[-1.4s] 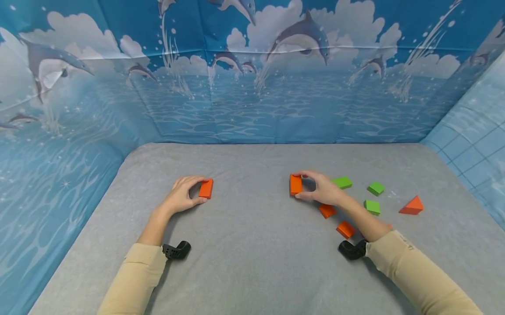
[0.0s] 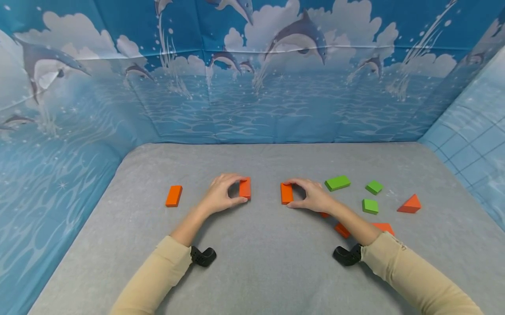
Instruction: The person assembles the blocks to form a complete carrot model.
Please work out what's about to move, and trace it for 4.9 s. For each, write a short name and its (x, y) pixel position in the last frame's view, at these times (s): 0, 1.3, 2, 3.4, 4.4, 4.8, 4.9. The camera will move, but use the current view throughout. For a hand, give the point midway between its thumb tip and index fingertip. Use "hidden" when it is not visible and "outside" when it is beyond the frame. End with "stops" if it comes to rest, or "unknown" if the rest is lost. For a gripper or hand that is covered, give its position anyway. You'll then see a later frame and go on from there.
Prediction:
red-orange rectangular block: (245, 188) (273, 194) stops
orange rectangular block: (174, 196) (174, 196) (174, 196) (188, 189) (261, 194) stops
left hand: (254, 189) (282, 195) (232, 181) (201, 190) (273, 194) stops

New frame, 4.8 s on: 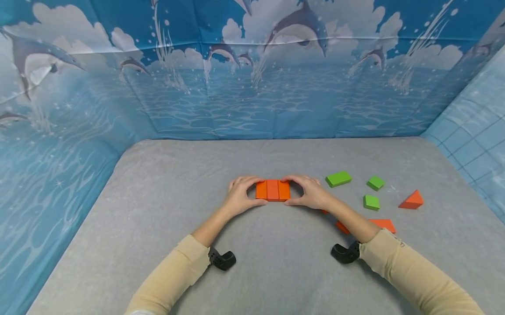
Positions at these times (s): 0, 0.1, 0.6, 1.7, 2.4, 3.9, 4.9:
small orange square block: (324, 212) (324, 212) (324, 212) (326, 206) (324, 205) (268, 205) (267, 205)
right hand: (290, 192) (291, 192) (290, 192) (331, 206) (331, 207) (275, 206) (313, 197)

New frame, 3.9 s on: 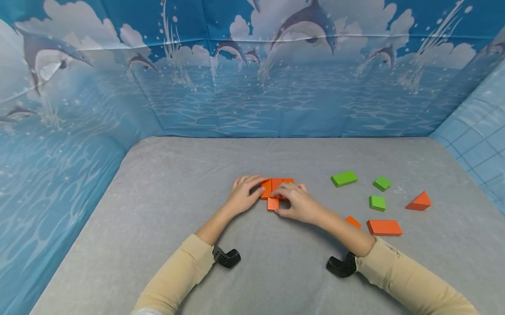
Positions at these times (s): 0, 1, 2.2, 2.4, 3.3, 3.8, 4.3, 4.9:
small orange square block: (353, 221) (353, 221) (347, 224) (331, 213) (285, 203) stops
right hand: (280, 205) (318, 197) (352, 225) (338, 215) (292, 205) (291, 206) (292, 205) (355, 207)

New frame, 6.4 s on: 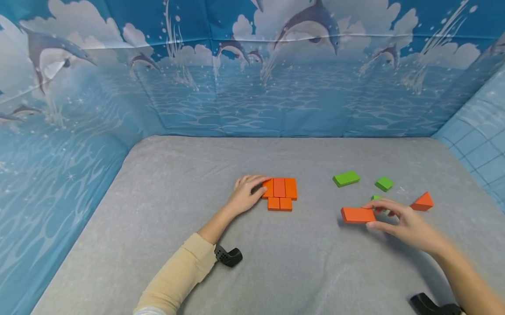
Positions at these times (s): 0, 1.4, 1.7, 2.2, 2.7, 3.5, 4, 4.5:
red-orange rectangular block: (358, 215) (280, 215) stops
red-orange triangular block: (424, 202) (424, 202) (424, 202) (424, 202) (424, 202) (422, 202) (422, 202) (361, 191)
right hand: (372, 217) (295, 217) (295, 217) (296, 217) (326, 199) (423, 199) (427, 198) (370, 194)

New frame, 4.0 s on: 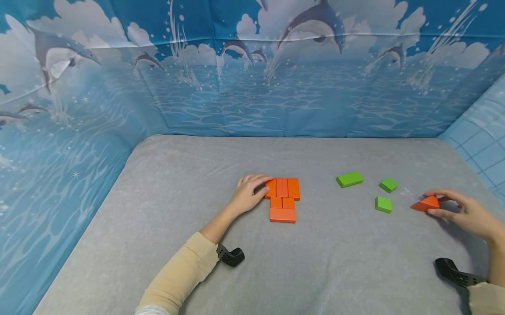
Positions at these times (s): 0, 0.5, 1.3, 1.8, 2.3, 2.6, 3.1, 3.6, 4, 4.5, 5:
red-orange triangular block: (427, 204) (365, 192) (288, 221) (283, 224) stops
right hand: (432, 199) (374, 195) (297, 226) (290, 228) (289, 228) (288, 228) (289, 227) (289, 228) (289, 228) (343, 175) (361, 177)

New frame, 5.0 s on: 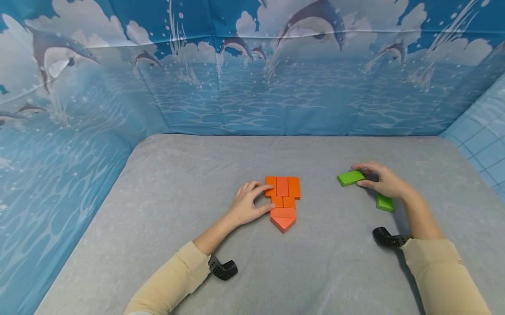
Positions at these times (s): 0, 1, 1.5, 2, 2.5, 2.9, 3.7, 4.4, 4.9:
green rectangular block: (350, 178) (294, 166) (283, 168) (281, 171) stops
small green square block: (390, 184) (390, 184) (390, 184) (390, 184) (390, 184) (390, 184) (390, 184) (383, 177) (321, 159)
right hand: (361, 176) (307, 167) (295, 168) (295, 170) (295, 171) (306, 162) (396, 177) (391, 175) (330, 160)

